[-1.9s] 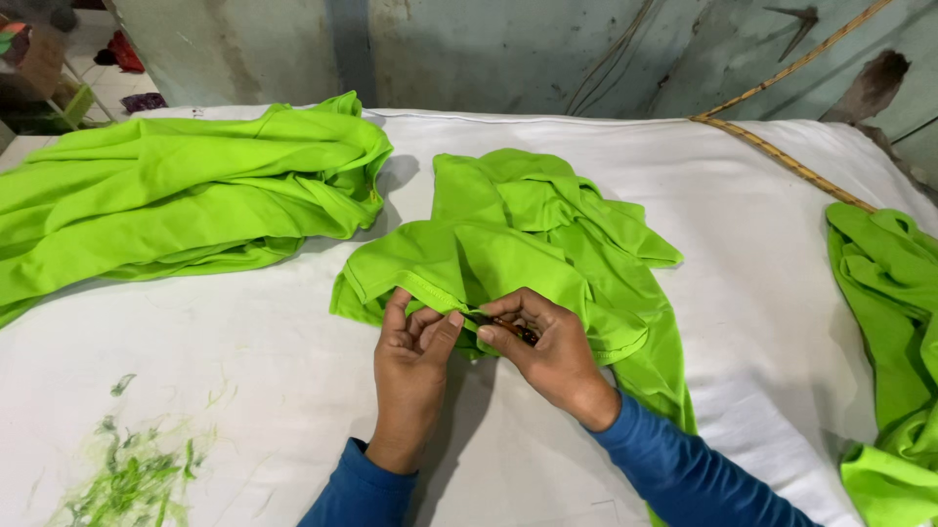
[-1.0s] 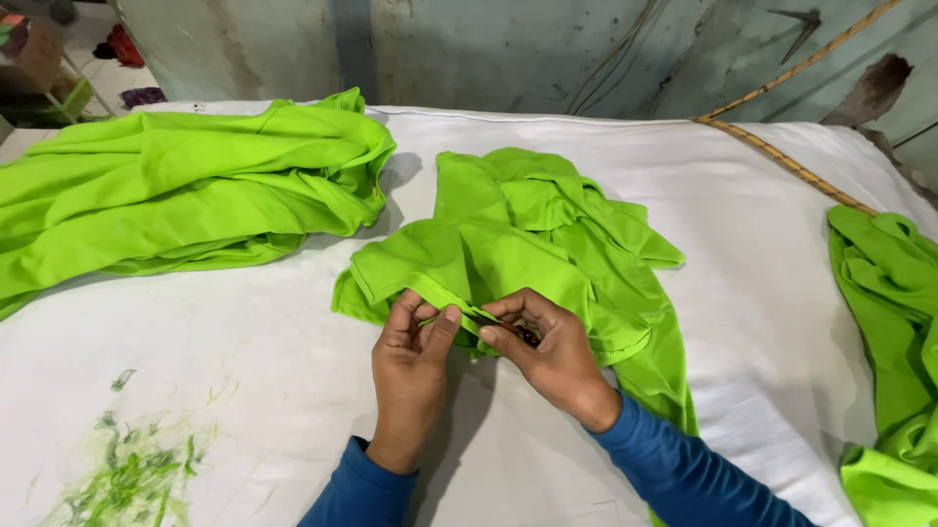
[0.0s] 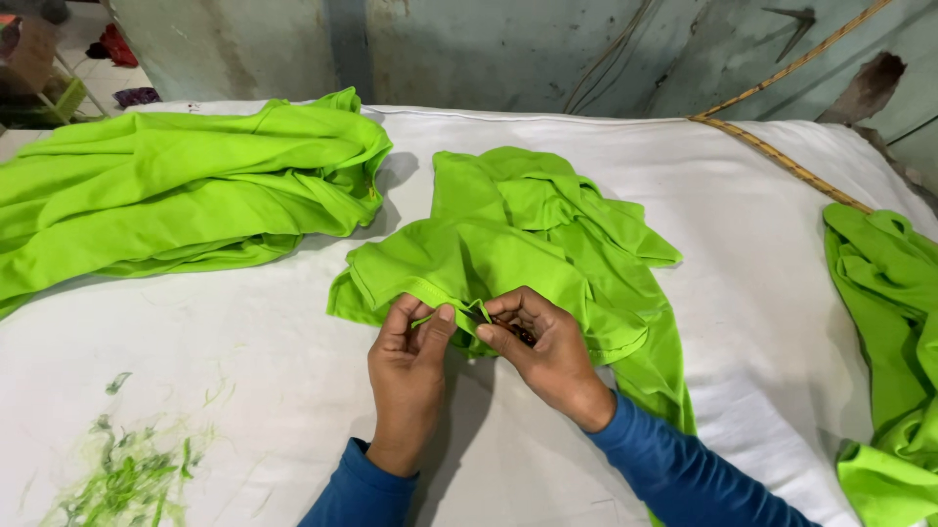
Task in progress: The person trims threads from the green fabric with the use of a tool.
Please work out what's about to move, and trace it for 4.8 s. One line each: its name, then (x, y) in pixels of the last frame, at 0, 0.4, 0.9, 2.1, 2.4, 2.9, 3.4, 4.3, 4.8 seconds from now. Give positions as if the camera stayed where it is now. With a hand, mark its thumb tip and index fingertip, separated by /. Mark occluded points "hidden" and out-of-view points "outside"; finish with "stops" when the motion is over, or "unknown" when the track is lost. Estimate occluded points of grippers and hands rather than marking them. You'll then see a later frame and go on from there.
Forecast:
small thread snips: (511, 328) (513, 326) (513, 325) (513, 329) (512, 327) (511, 323) (510, 324) (506, 321) (553, 316)
thin green fabric strip: (457, 312) (478, 308) (476, 304) hidden hidden hidden hidden hidden hidden
left hand: (447, 316)/(432, 303) (457, 317)/(441, 299) (452, 314)/(435, 306) (454, 322)/(404, 287) (459, 325)/(408, 288) (463, 325)/(413, 288) (462, 325)/(411, 285) (465, 326)/(417, 288) (394, 303)/(359, 277)
right hand: (480, 331)/(488, 316) (479, 328)/(488, 314) (481, 326)/(489, 320) (489, 335)/(489, 320) (486, 331)/(489, 314) (485, 326)/(489, 313) (482, 329)/(486, 314) (482, 324)/(486, 312) (531, 296)/(527, 277)

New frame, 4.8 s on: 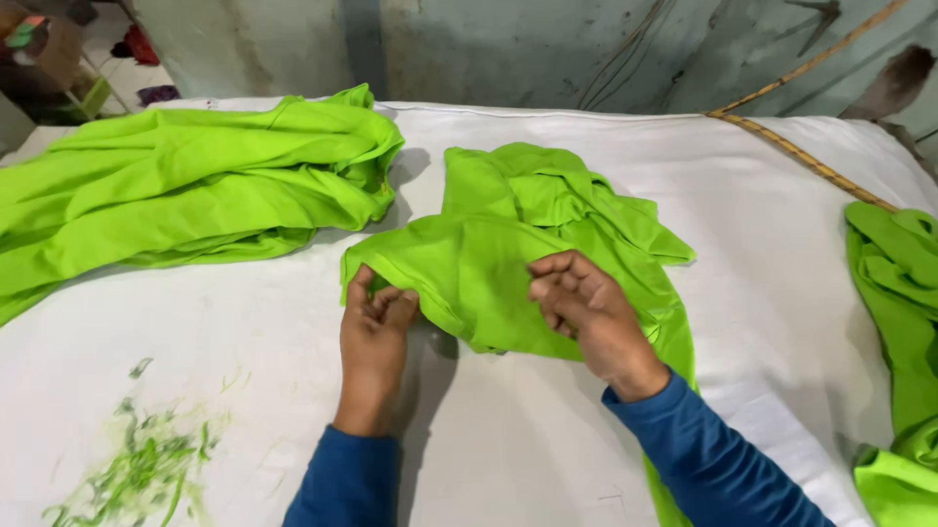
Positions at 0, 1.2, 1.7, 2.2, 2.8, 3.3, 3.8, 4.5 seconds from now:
lime green long-sleeved shirt: (535, 246) (546, 265) (546, 265) (546, 265) (538, 278) (516, 282) (529, 272) (536, 268)
small thread snips: (563, 310) (679, 343) (674, 322) (729, 306) (662, 343) (552, 409) (557, 392) (527, 360)
left hand: (405, 295)/(371, 269) (417, 300)/(414, 294) (118, 438)/(139, 417) (436, 383)/(419, 375) (318, 283)/(307, 298) (376, 344)/(343, 361) (341, 283)/(356, 286) (407, 334)/(421, 337)
right hand: (541, 289)/(537, 271) (664, 317)/(664, 302) (667, 308)/(663, 287) (694, 297)/(678, 288) (637, 341)/(620, 319) (529, 415)/(505, 379) (525, 406)/(511, 364) (495, 363)/(475, 332)

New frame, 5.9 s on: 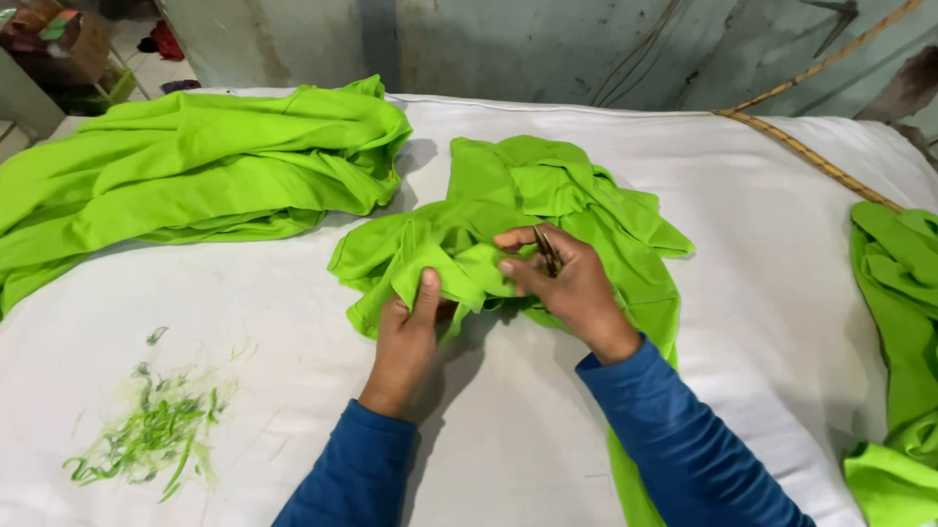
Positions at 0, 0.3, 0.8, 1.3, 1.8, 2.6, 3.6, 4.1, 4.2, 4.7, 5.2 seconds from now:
lime green long-sleeved shirt: (528, 234) (526, 236) (540, 249) (568, 239) (560, 248) (557, 251) (537, 254) (545, 261) stops
small thread snips: (547, 252) (548, 260) (579, 254) (608, 248) (566, 279) (564, 278) (552, 302) (482, 356) (480, 355) (454, 382) (450, 366)
left hand: (434, 263)/(458, 265) (322, 271)/(374, 302) (419, 253)/(442, 287) (462, 262)/(467, 254) (463, 299)/(463, 300) (445, 327)/(448, 323) (407, 355)/(396, 335) (414, 345)/(413, 341) (410, 345)/(410, 342) (402, 353)/(405, 354) (405, 356)/(410, 360)
right hand: (504, 266)/(502, 238) (532, 256)/(525, 230) (560, 222)/(560, 168) (573, 259)/(569, 250) (543, 275)/(540, 271) (538, 277)/(535, 276) (519, 289)/(513, 284) (468, 356)/(445, 332) (464, 356)/(444, 333) (440, 366)/(426, 363) (431, 348)/(432, 355)

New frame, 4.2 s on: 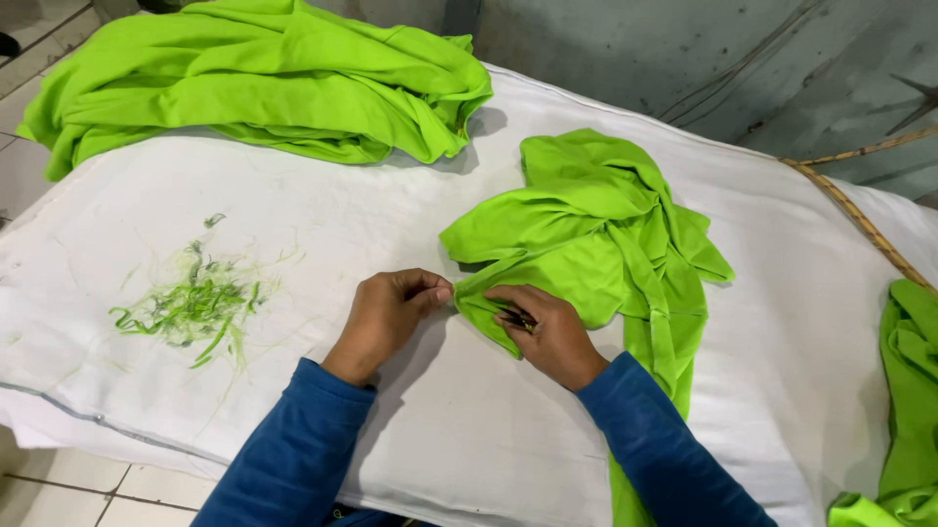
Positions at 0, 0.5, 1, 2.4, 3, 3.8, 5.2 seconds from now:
lime green long-sleeved shirt: (601, 242) (603, 241) (603, 241) (639, 262) (624, 256) (592, 273) (575, 265)
small thread snips: (514, 318) (486, 335) (485, 320) (560, 404) hidden hidden (737, 231)
left hand: (449, 292)/(448, 290) (442, 295)/(443, 298) (445, 299)/(448, 304) (444, 333)/(440, 295) (540, 206)/(549, 185) (614, 265)/(622, 251) (545, 265)/(538, 274)
right hand: (498, 315)/(486, 287) (478, 315)/(462, 311) (472, 298)/(469, 306) (524, 419)/(515, 418) (655, 326)/(682, 315) (652, 359)/(636, 363) (700, 226)/(702, 228)

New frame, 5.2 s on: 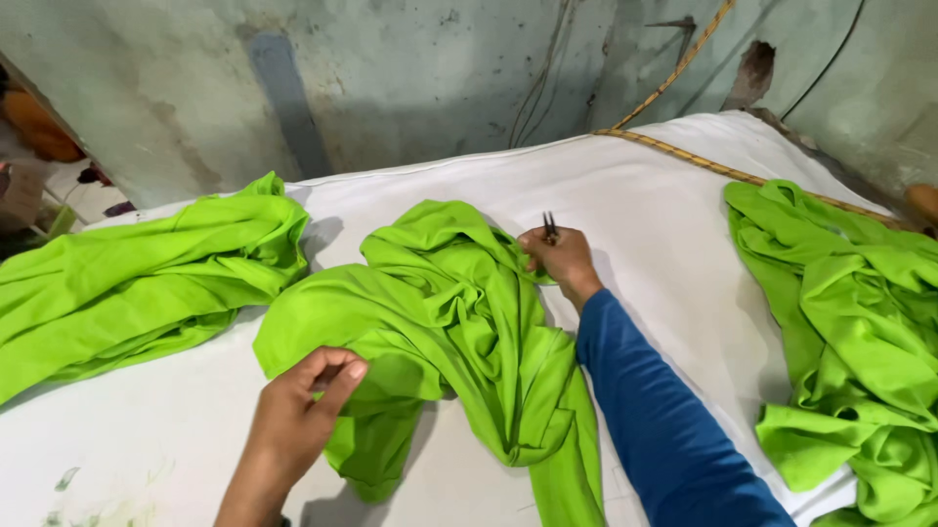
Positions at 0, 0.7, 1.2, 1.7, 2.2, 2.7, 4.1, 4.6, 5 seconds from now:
lime green long-sleeved shirt: (447, 322) (444, 306) (444, 306) (434, 321) (393, 327) (402, 326) (428, 355) (419, 367) (410, 345)
small thread snips: (550, 230) (452, 313) (517, 242) (537, 263) (684, 204) (510, 279) (552, 222) (487, 284) (481, 284)
left hand: (363, 369)/(367, 377) (413, 348)/(412, 330) outside (595, 435)/(547, 346) (271, 329)/(270, 312) (393, 363)/(389, 308) (425, 378)/(420, 376) (405, 384)/(405, 389) (419, 353)/(430, 338)
right hand: (520, 240)/(523, 241) (422, 330)/(415, 333) (492, 261)/(476, 254) (526, 268)/(523, 254) (655, 195)/(665, 205) (504, 291)/(494, 279) (507, 237)/(508, 217) (462, 312)/(456, 292) (453, 307)/(466, 300)

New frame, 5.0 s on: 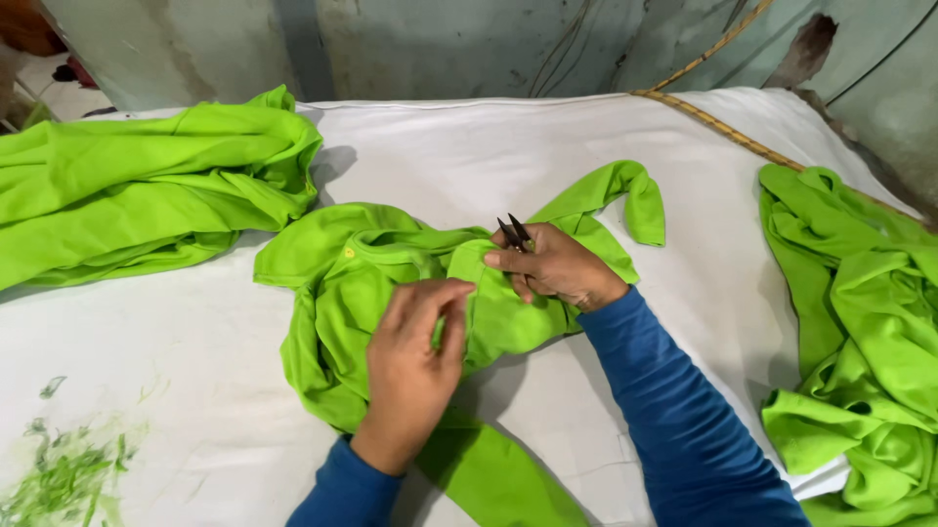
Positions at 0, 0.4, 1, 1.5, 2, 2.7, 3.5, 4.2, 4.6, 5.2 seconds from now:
lime green long-sleeved shirt: (432, 293) (409, 297) (403, 304) (409, 307) (403, 325) (403, 325) (414, 331) (435, 303) (414, 315) (442, 332)
small thread snips: (516, 239) (513, 236) (501, 246) (515, 235) (494, 266) (468, 323) (517, 257) (540, 284) (537, 313) (549, 397)
left hand: (456, 301)/(470, 286) (469, 287)/(458, 281) (447, 282)/(445, 282) (431, 283)/(439, 279) (407, 292)/(417, 293) (402, 300)/(409, 296) (155, 412)/(131, 381) (415, 325)/(421, 308) (410, 328)/(415, 312) (403, 346)/(434, 258)
right hand: (484, 259)/(496, 254) (479, 264)/(469, 237) (474, 267)/(461, 226) (480, 260)/(473, 227) (489, 284)/(489, 252) (468, 329)/(470, 319) (482, 276)/(479, 237) (535, 299)/(515, 305) (539, 329)/(511, 337) (557, 400)/(514, 413)

